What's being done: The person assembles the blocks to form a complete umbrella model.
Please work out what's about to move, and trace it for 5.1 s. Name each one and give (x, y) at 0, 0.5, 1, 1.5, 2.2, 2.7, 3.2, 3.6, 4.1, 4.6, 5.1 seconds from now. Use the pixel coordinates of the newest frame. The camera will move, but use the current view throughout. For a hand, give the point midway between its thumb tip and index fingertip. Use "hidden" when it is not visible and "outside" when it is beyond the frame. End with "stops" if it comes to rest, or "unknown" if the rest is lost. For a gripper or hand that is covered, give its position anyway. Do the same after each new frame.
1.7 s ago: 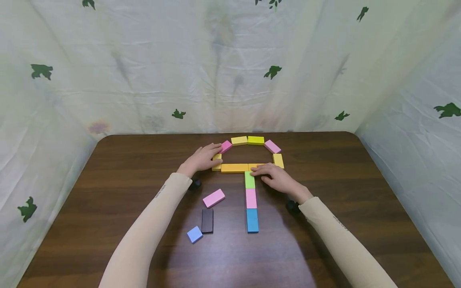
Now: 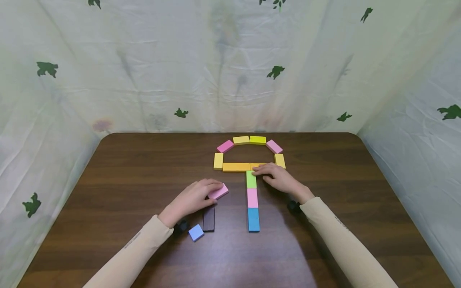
light pink rectangular block: (219, 192) (219, 191) (222, 197) (233, 220) (244, 245) stops
left hand: (213, 194) (213, 192) (216, 200) (227, 222) (237, 247) (240, 250) (242, 248) (243, 248) (232, 237) (212, 226) (209, 222)

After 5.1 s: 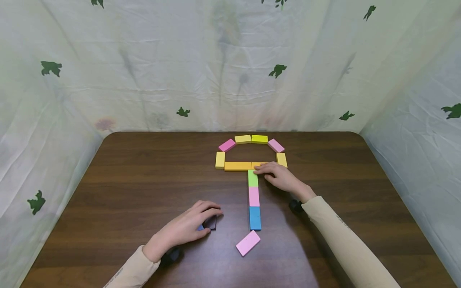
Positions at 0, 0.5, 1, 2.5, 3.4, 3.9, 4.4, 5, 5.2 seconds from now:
black rectangular block: (210, 220) (221, 224) (223, 230) (225, 245) stops
small blue square block: (200, 229) (200, 229) (200, 229) (200, 229) (200, 229) (200, 229) (200, 229) (210, 227) (211, 228)
left hand: (210, 221) (220, 224) (220, 233) (223, 247) (215, 240) (202, 228) (196, 231) (206, 228) (209, 230)

